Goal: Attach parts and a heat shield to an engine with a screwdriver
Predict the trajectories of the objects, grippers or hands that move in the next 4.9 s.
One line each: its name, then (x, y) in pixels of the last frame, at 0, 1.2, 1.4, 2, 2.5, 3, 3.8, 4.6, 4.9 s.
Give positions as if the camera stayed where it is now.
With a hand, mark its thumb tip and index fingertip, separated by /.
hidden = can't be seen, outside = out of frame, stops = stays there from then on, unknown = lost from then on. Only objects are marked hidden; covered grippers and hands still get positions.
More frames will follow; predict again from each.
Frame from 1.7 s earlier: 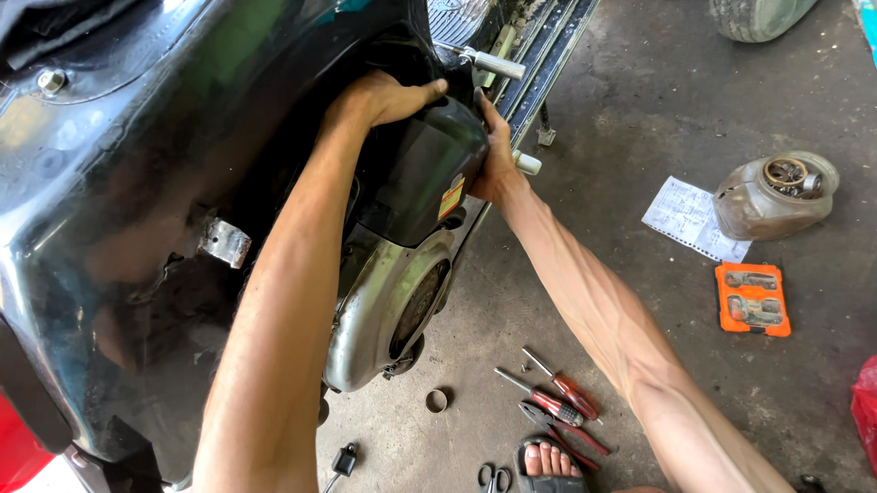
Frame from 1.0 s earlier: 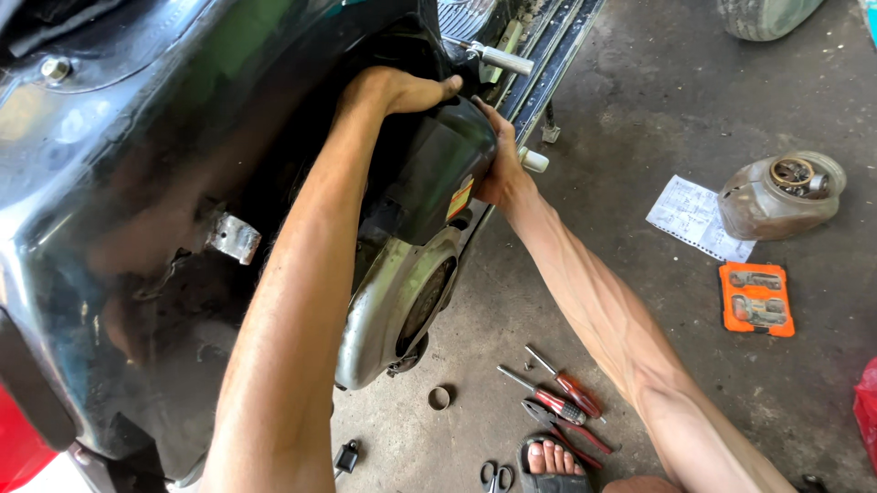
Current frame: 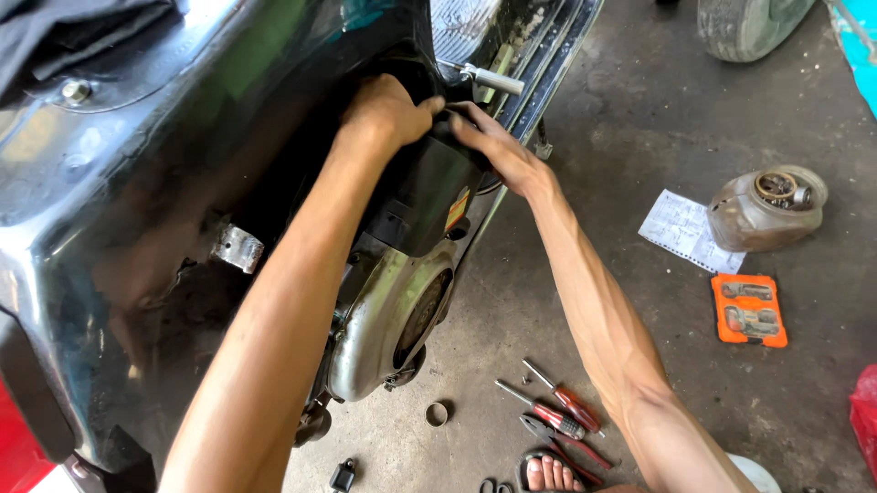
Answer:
black engine heat shield cover: (429, 189) (423, 182) (423, 178) (424, 174) (425, 169) (430, 164) (449, 163) (497, 125) (469, 135)
left hand: (445, 100)/(385, 90) (314, 267)/(304, 239) (321, 306)/(338, 263) (397, 241)/(337, 232) (412, 231)/(350, 200) (411, 210)/(349, 188) (413, 212)/(363, 171) (413, 217)/(369, 202) (406, 204)/(367, 196)
right hand: (452, 120)/(434, 110) (420, 122)/(443, 99) (402, 111)/(421, 92) (411, 84)/(422, 98) (413, 75)/(421, 93) (424, 74)/(419, 85) (446, 82)/(436, 97) (508, 52)/(510, 83) (469, 58)/(469, 101)

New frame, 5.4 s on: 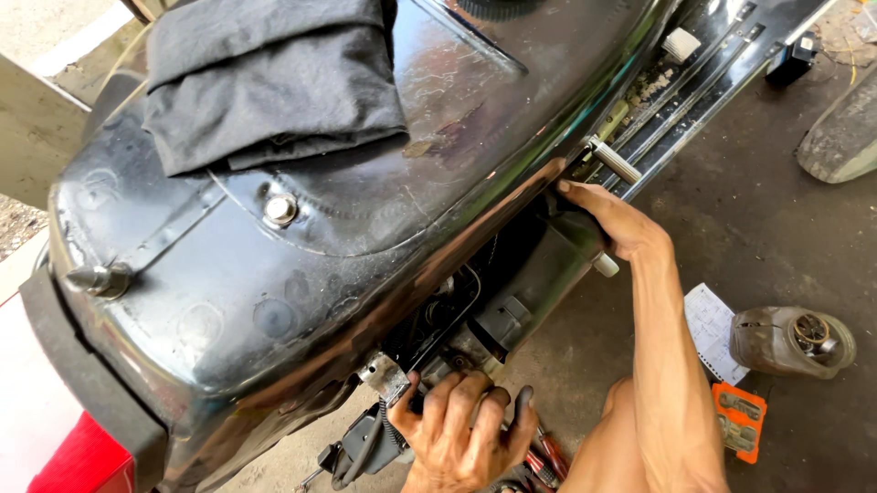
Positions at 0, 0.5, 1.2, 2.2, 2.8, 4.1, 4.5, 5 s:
left hand: (531, 388)/(502, 398) (521, 391)/(498, 390) (525, 371)/(464, 316) (514, 347)/(508, 302) (507, 329)/(502, 297) (522, 346)/(510, 319) (522, 336)/(509, 310) (524, 352)/(513, 329)
right hand: (558, 183)/(535, 203) (560, 199)/(527, 202) (561, 195)/(543, 213) (549, 198)/(533, 204) (558, 184)/(541, 204) (598, 255)/(563, 255) (604, 269)/(569, 263) (608, 224)/(563, 223)

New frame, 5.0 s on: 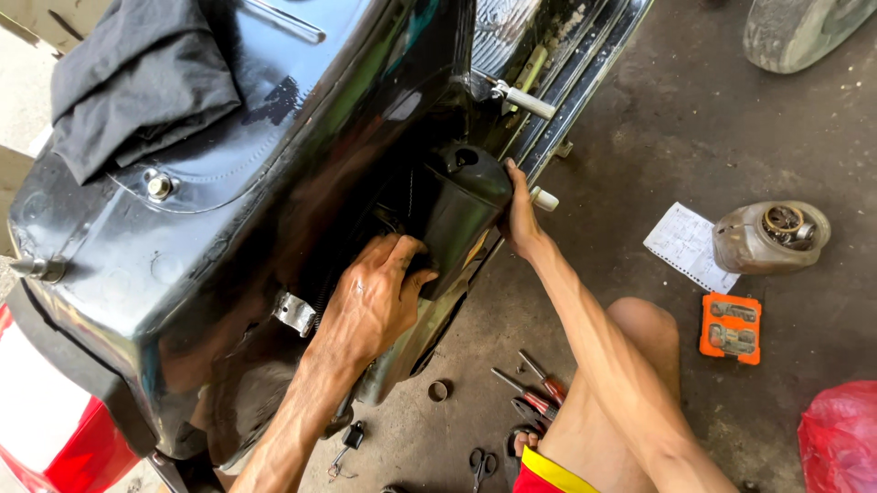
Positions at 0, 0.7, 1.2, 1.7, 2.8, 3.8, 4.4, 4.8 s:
left hand: (434, 273)/(422, 255) (434, 275)/(421, 257) (435, 277)/(422, 259) (431, 275)/(421, 259) (439, 280)/(423, 258) (494, 138)/(473, 134) (511, 161)/(471, 133) (504, 160)/(471, 140)
right hand: (507, 151)/(489, 166) (510, 142)/(462, 167) (493, 150)/(454, 170) (492, 155)/(473, 164) (470, 152)/(462, 165) (490, 143)/(473, 155) (516, 153)/(489, 175) (516, 164)/(486, 172)

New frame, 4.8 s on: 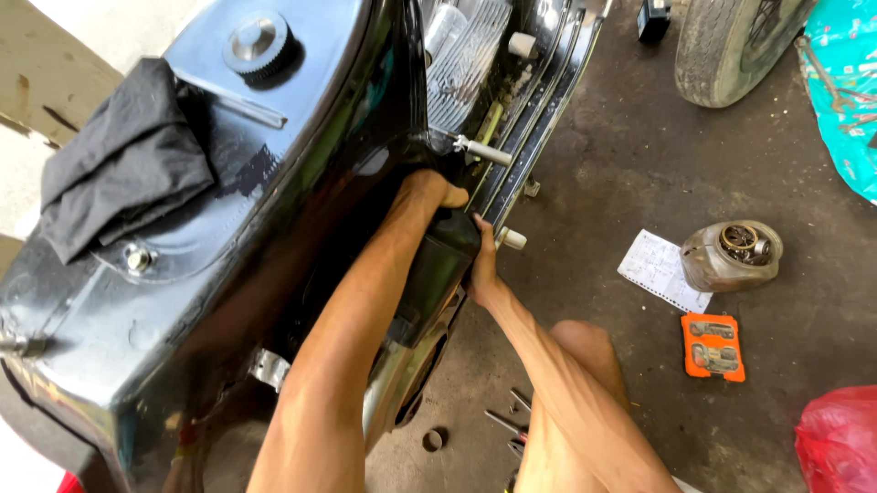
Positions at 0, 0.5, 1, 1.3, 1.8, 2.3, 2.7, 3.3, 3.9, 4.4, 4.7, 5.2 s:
left hand: (468, 206)/(437, 190) (468, 198)/(430, 194) (460, 194)/(424, 187) (457, 184)/(427, 188) (447, 184)/(429, 193) (454, 183)/(432, 192) (468, 184)/(430, 193) (470, 195)/(430, 186) (459, 171)/(441, 182) (414, 312)/(392, 290) (415, 316)/(400, 301) (413, 319)/(401, 306)
right hand: (475, 210)/(451, 218) (473, 211)/(450, 227) (442, 225)/(448, 216) (449, 224)/(452, 212) (439, 224)/(442, 201) (438, 217)/(447, 197) (444, 218)/(448, 198) (436, 211)/(445, 200) (449, 206)/(443, 208) (444, 209)/(443, 209) (444, 214)/(446, 212) (443, 216)/(435, 217)

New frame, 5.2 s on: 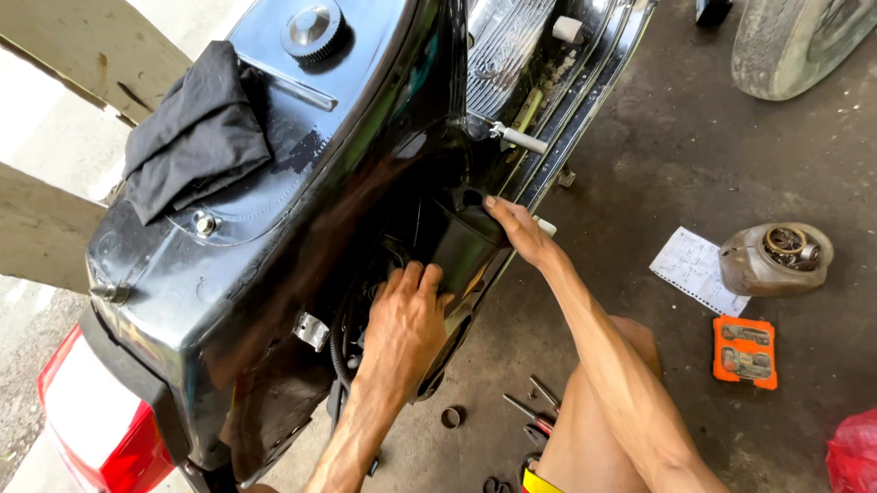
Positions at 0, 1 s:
black engine heat shield cover: (463, 246) (438, 170)
left hand: (448, 292)/(436, 279) (445, 222)/(446, 208)
right hand: (481, 196)/(473, 197) (429, 140)/(443, 126)

